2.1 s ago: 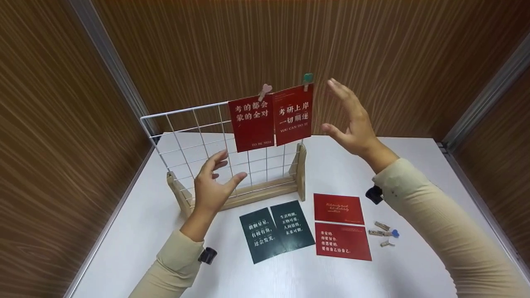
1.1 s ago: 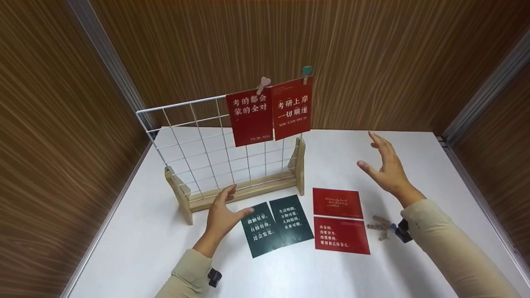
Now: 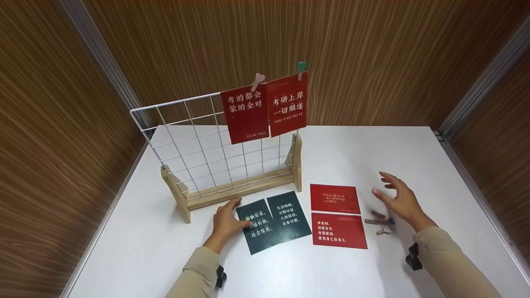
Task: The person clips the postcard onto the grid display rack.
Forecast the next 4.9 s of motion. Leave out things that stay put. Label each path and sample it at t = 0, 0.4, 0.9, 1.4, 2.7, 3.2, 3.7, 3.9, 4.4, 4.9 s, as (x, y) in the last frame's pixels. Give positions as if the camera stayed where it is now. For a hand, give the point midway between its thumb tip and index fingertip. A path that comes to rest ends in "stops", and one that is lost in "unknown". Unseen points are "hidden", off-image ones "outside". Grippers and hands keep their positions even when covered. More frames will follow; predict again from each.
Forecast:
dark green postcard with three lines of text: (258, 226) (258, 226) (258, 226) (258, 226) (258, 224) (256, 222) (255, 222) (254, 222) (251, 222) (245, 216)
wooden clip with orange decoration: (378, 215) (378, 215) (378, 215) (377, 213) (382, 200) (380, 202) (377, 199) (377, 199) (377, 194) (374, 180)
left hand: (252, 208) (252, 209) (252, 212) (252, 213) (250, 208) (247, 207) (244, 206) (242, 206) (239, 207) (233, 202)
right hand: (380, 180) (379, 198) (379, 209) (381, 212) (385, 199) (382, 199) (383, 196) (382, 196) (383, 191) (383, 177)

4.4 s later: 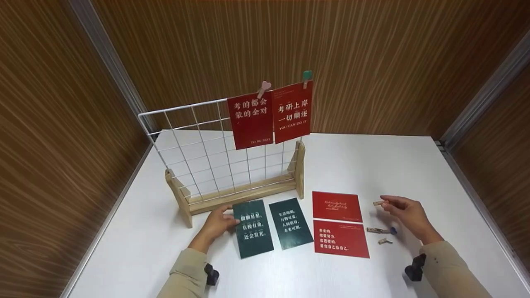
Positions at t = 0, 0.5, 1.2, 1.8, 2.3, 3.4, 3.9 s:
dark green postcard with three lines of text: (253, 228) (247, 222) (241, 207) (234, 190) (229, 179) (218, 155) (213, 148)
wooden clip with orange decoration: (379, 203) (377, 188) (373, 159) (365, 133) (350, 115) (318, 90) (301, 87)
left hand: (241, 213) (236, 208) (229, 193) (222, 176) (214, 165) (200, 142) (195, 135)
right hand: (386, 200) (385, 185) (382, 157) (374, 129) (359, 112) (328, 86) (310, 82)

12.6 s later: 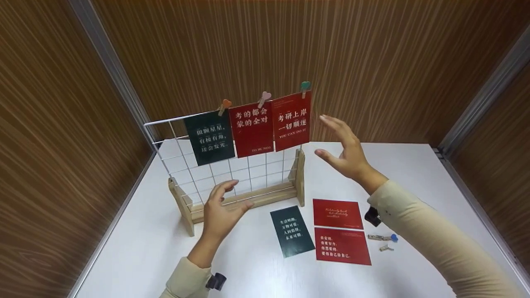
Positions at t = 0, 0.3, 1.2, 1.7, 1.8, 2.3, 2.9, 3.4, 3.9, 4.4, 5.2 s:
left hand: (250, 190) (260, 196) (280, 208) (281, 210) (280, 210) (282, 210) (286, 215) (287, 217) (286, 217) (287, 216) (281, 212)
right hand: (323, 134) (336, 141) (374, 173) (385, 196) (386, 200) (390, 213) (390, 226) (389, 230) (387, 238) (389, 236) (392, 221)

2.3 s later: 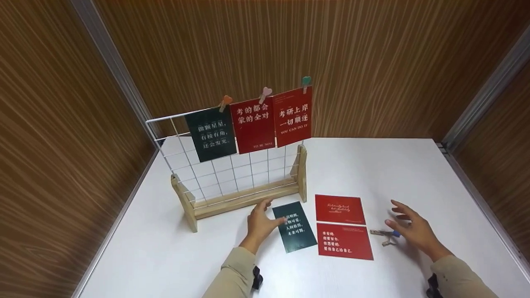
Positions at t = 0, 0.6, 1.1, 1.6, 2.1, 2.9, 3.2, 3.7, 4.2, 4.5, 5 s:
dark green postcard with four lines of text: (295, 226) (295, 226) (295, 226) (295, 226) (295, 226) (294, 225) (292, 223) (289, 221) (285, 219) (280, 220) (272, 219)
wooden clip with blue decoration: (393, 233) (393, 233) (393, 233) (394, 234) (395, 234) (395, 223) (398, 219) (393, 214) (387, 210) (388, 205) (384, 193)
left hand: (284, 206) (288, 210) (289, 213) (288, 213) (289, 212) (283, 208) (282, 207) (279, 203) (276, 202) (271, 202) (263, 202)
right hand: (392, 208) (392, 221) (391, 226) (390, 233) (391, 232) (394, 216) (393, 215) (393, 211) (392, 207) (392, 201) (388, 189)

